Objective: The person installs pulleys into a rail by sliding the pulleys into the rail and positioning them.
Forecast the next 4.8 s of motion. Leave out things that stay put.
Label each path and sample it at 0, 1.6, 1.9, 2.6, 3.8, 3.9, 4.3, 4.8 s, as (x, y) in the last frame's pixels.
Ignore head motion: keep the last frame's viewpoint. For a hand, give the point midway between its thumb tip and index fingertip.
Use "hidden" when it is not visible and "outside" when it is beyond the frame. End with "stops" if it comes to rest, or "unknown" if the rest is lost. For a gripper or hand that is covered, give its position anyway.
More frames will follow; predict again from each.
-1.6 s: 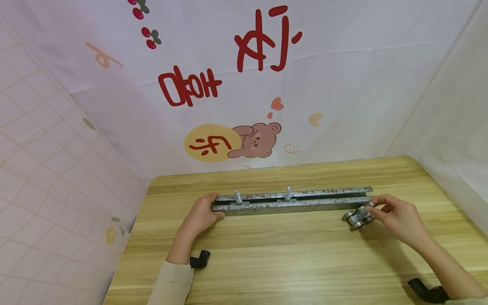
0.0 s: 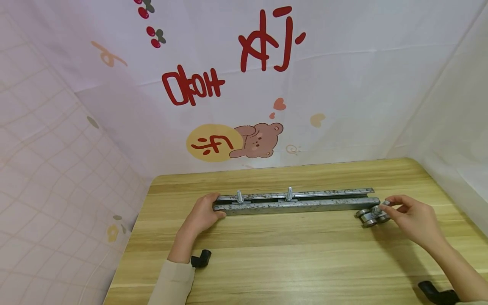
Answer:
metal four-wheel pulley with bolt: (373, 215) (396, 207) (401, 205) (399, 199) (389, 197) (389, 197) (388, 196) (384, 197)
right hand: (387, 205) (411, 196) (415, 194) (414, 188) (400, 185) (400, 185) (398, 185) (395, 185)

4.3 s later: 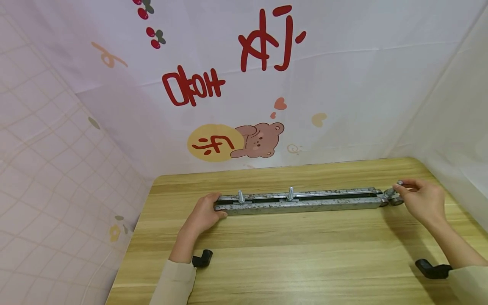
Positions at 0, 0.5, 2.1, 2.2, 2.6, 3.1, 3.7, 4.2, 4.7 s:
metal four-wheel pulley with bolt: (390, 196) (386, 197) (373, 196) (373, 196) (369, 196) (362, 196) (354, 196) (349, 196) (345, 197)
right hand: (401, 184) (397, 185) (381, 186) (381, 186) (376, 186) (369, 187) (362, 187) (356, 188) (353, 189)

